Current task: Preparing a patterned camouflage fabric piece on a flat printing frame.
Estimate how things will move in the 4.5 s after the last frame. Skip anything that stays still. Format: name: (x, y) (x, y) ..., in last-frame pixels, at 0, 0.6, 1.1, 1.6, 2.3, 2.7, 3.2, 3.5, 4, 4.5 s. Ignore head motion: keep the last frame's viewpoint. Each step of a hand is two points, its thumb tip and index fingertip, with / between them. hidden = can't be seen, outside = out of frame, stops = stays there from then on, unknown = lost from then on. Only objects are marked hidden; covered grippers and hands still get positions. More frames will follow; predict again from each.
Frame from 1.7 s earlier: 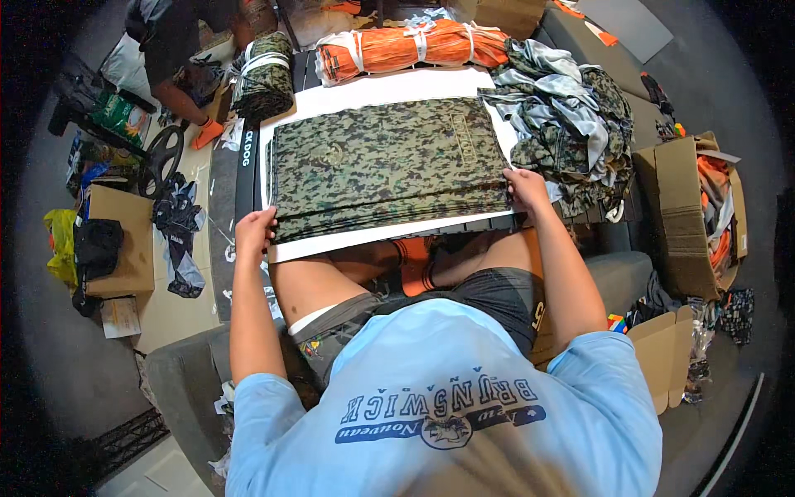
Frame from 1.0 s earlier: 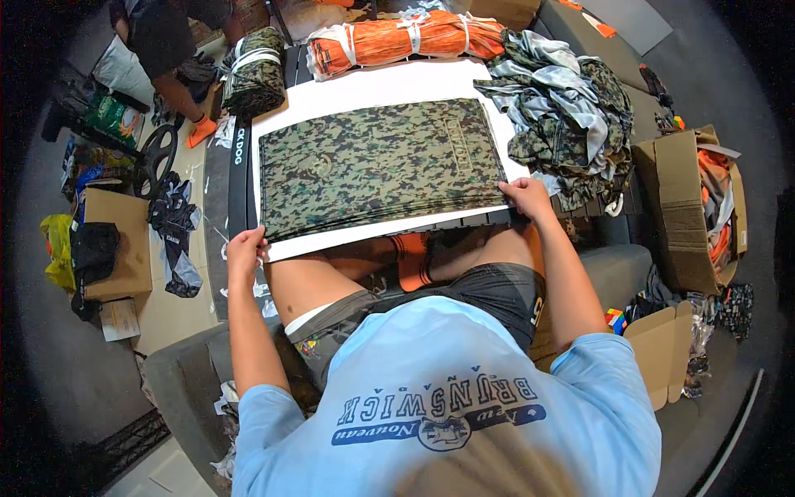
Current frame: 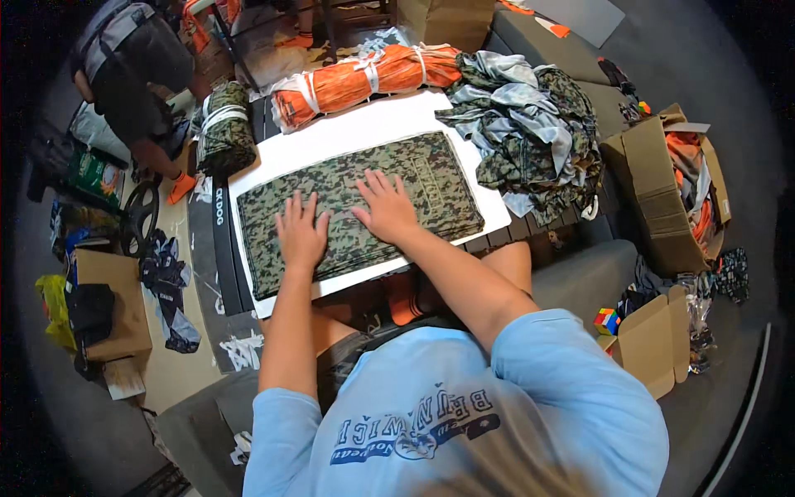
camouflage fabric piece: hidden hidden hidden (594, 102) (355, 95) (320, 92) (306, 75) (259, 66) (284, 120) (317, 88)
right hand: (356, 202)/(361, 172) (446, 175)/(459, 152) (537, 128)/(544, 109) (640, 64)/(634, 51) outside outside outside outside outside outside

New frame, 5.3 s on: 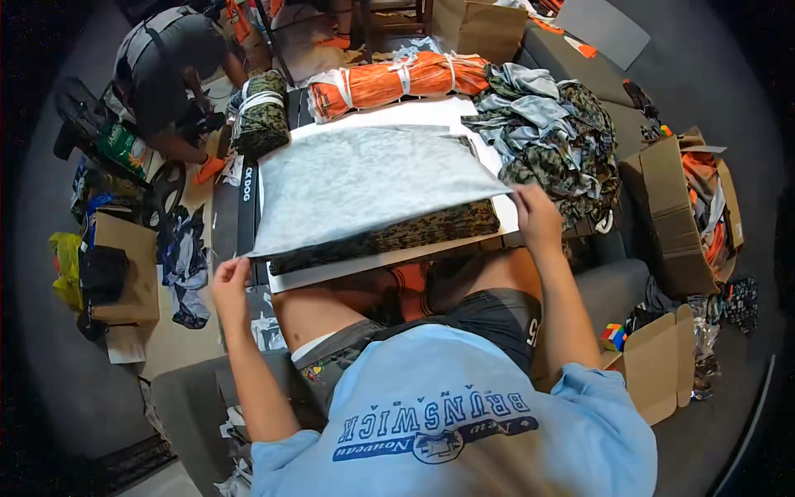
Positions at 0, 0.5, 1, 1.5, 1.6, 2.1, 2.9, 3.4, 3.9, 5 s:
camouflage fabric piece: (373, 184) (379, 204) (372, 225) (372, 182) (372, 196) (384, 195) (382, 197) (353, 110) (370, 180) (364, 194)
left hand: (242, 263)/(245, 264) (252, 294)/(252, 294) (224, 308)/(230, 308) (247, 182)/(261, 187) (255, 199)/(268, 206) (278, 236)/(276, 227) (268, 233)/(266, 223) (191, 123)/(195, 119) (253, 210)/(253, 207) (262, 249)/(261, 246)
right hand: (517, 196)/(513, 188) (519, 235)/(517, 230) (531, 238)/(528, 232) (469, 127)/(476, 128) (460, 150)/(465, 149) (475, 177)/(477, 170) (481, 187)/(487, 192) (498, 62)/(495, 69) (496, 168)/(495, 170) (497, 180)/(495, 179)

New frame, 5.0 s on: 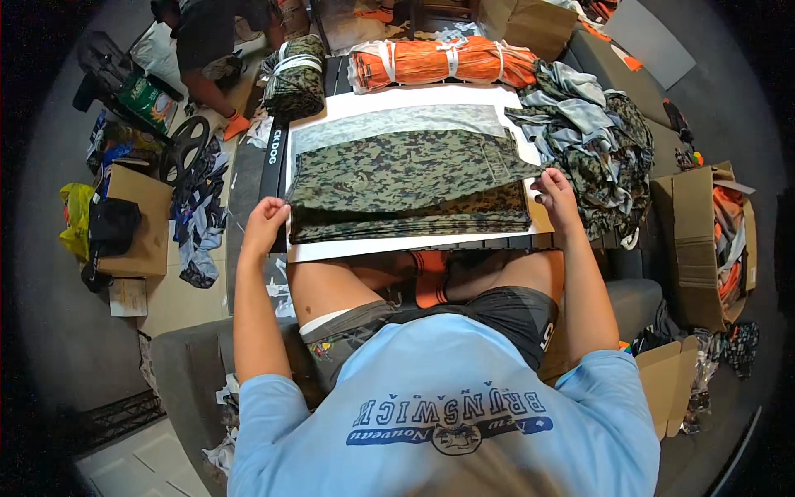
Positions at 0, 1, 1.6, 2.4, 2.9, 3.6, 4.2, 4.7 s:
camouflage fabric piece: (407, 166) (403, 59) (413, 154) (410, 151) (409, 109) (372, 125) (359, 120) (353, 121)
left hand: (288, 212)/(288, 208) (229, 58)/(231, 60) (298, 201)/(298, 194) (281, 194)/(282, 195) (245, 98)/(254, 104) (256, 162)/(262, 169) (258, 182)/(263, 186) (245, 178)/(253, 181)
right hand: (543, 174)/(541, 173) (551, 40)/(552, 53) (529, 168)/(525, 172) (550, 160)/(543, 162) (544, 64)/(543, 75) (506, 146)/(505, 151) (460, 126)/(464, 131) (451, 107)/(455, 113)

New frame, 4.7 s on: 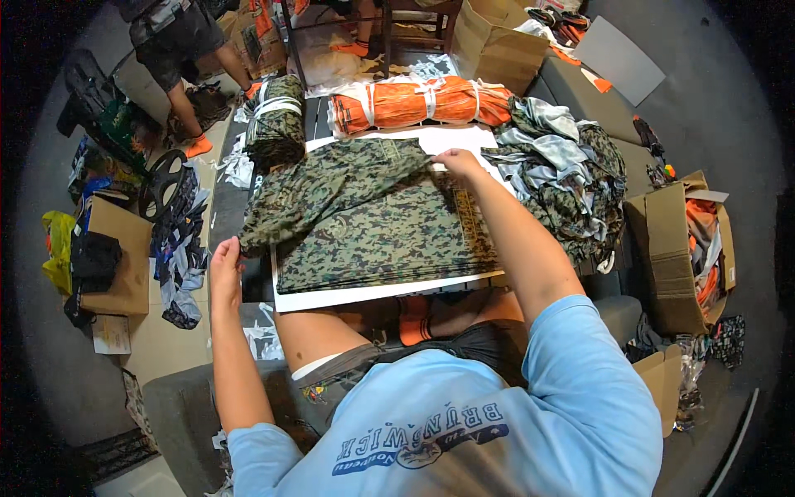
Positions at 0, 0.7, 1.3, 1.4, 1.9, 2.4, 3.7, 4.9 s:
camouflage fabric piece: (338, 180) (397, 140) (407, 225) (408, 225) (392, 142) (386, 97) (386, 99) (413, 194)
left hand: (232, 240)/(240, 242) (198, 174)/(210, 172) (269, 263)/(272, 262) (269, 257)/(273, 257) (188, 139)/(195, 143) (167, 89)/(178, 94) (172, 102)/(183, 98) (258, 241)/(260, 236)
right hand: (433, 161)/(437, 166) (548, 125)/(542, 122) (512, 240)/(510, 238) (513, 241)/(511, 241) (541, 114)/(535, 120) (569, 70)/(558, 74) (565, 65)/(551, 69) (538, 209)/(532, 211)

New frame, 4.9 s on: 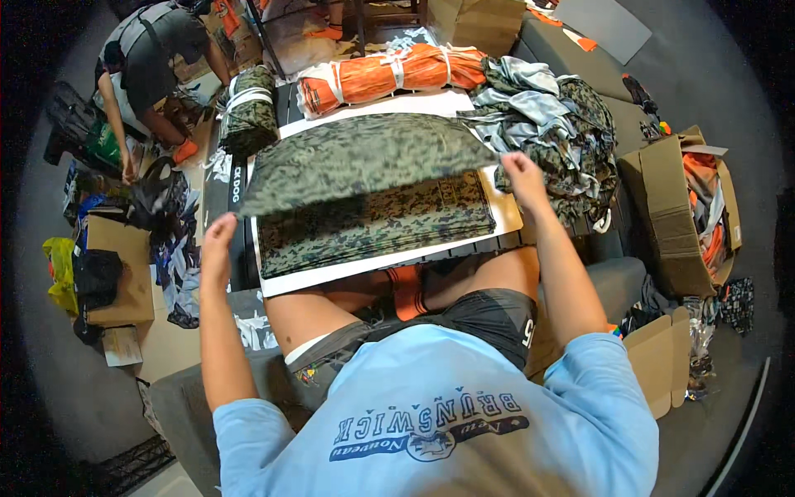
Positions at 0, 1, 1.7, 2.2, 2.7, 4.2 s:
camouflage fabric piece: (370, 158) (373, 196) (371, 197) (365, 200) stops
left hand: (230, 223)/(233, 219) (256, 262)/(259, 263) (260, 269)/(261, 269) (258, 274)/(258, 274) (348, 247)/(345, 242) unknown
right hand: (504, 159)/(499, 162) (490, 207)/(490, 212) (491, 219)/(495, 227) (489, 227)/(491, 231) (410, 237)/(409, 228) (373, 241)/(374, 239)

